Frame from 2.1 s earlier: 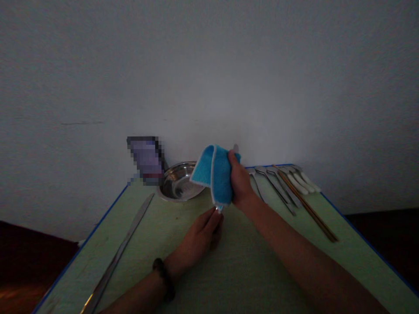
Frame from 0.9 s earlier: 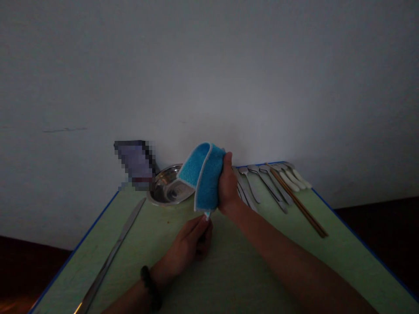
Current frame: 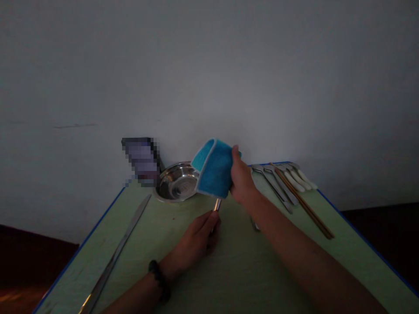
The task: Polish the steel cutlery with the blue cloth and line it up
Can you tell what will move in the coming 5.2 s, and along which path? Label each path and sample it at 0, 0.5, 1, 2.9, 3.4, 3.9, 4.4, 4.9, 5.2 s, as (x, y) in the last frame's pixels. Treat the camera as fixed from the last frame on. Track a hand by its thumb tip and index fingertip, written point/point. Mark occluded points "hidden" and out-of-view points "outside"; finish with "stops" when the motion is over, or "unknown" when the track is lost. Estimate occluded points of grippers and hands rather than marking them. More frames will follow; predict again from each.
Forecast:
blue cloth: (215, 168) (207, 180) (246, 165) (213, 168) (209, 184) (211, 200) (212, 217) (212, 208) (205, 210)
steel table knife: (219, 201) (213, 209) (222, 202) (216, 201) (214, 207) (218, 214) (222, 222) (220, 224) (212, 221)
left hand: (220, 212)/(216, 230) (215, 210)/(215, 229) (220, 214)/(217, 236) (215, 210)/(212, 230) (214, 211)/(214, 230) (219, 229)/(217, 244) (214, 250)/(217, 266) (216, 247)/(210, 260) (209, 241)/(209, 253)
right hand: (233, 146)/(220, 156) (203, 168)/(204, 164) (245, 142)/(234, 154) (222, 151)/(214, 163) (213, 163)/(213, 182) unknown

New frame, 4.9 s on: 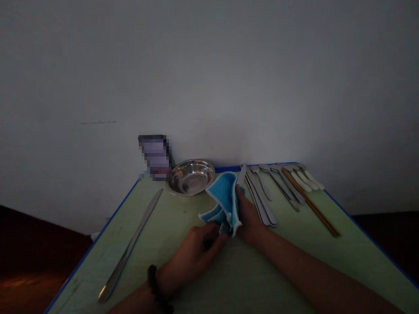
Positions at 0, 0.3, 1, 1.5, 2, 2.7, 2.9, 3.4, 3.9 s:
blue cloth: (223, 201) (217, 201) (218, 197) (217, 195) (226, 194) (229, 193) (226, 194) (227, 193) (238, 179)
steel table knife: (230, 215) (223, 212) (222, 215) (221, 210) (219, 234) (209, 245) (214, 243) (212, 246) (216, 232)
left hand: (227, 235)/(221, 248) (221, 230)/(221, 240) (221, 228)/(217, 239) (220, 227)/(216, 240) (220, 254)/(204, 268) (215, 258)/(205, 270) (223, 233)/(218, 253) (222, 237)/(213, 259) (220, 233)/(222, 243)
right hand: (235, 184)/(226, 195) (220, 199)/(216, 194) (220, 201)/(216, 193) (217, 203)/(214, 198) (229, 187)/(221, 190) (235, 185)/(227, 189) (229, 188)/(223, 189) (229, 188)/(224, 193) (242, 172)/(237, 176)

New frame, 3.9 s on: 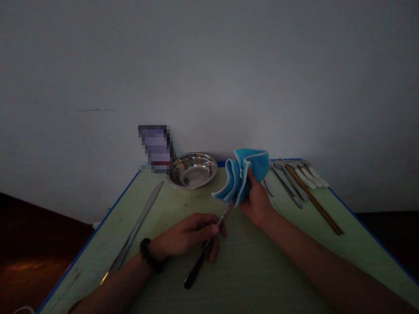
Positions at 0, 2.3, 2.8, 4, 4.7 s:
blue cloth: (242, 174) (258, 161) (304, 174) (297, 179) (253, 185)
steel table knife: (218, 226) (224, 219) (238, 203) (248, 190) hidden
left hand: (222, 227)/(224, 238) (226, 220)/(224, 234) (243, 200)/(237, 211) (250, 183)/(243, 191) (214, 217)/(217, 215)
right hand: (246, 165)/(240, 170) (257, 160)/(253, 161) (303, 175)/(294, 176) (297, 178)/(290, 179) (255, 183)/(249, 185)

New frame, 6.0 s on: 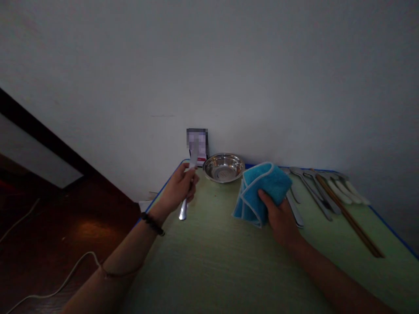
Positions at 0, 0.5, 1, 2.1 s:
blue cloth: (262, 192) (279, 196) (273, 181) (262, 190)
steel table knife: (189, 179) (255, 214) (239, 199) (246, 204)
left hand: (195, 170)/(199, 174) (262, 206)/(260, 224) (244, 191)/(245, 207) (252, 197)/(252, 215)
right hand: (261, 192)/(259, 198) (276, 196)/(269, 194) (292, 174)/(271, 171) (285, 184)/(256, 183)

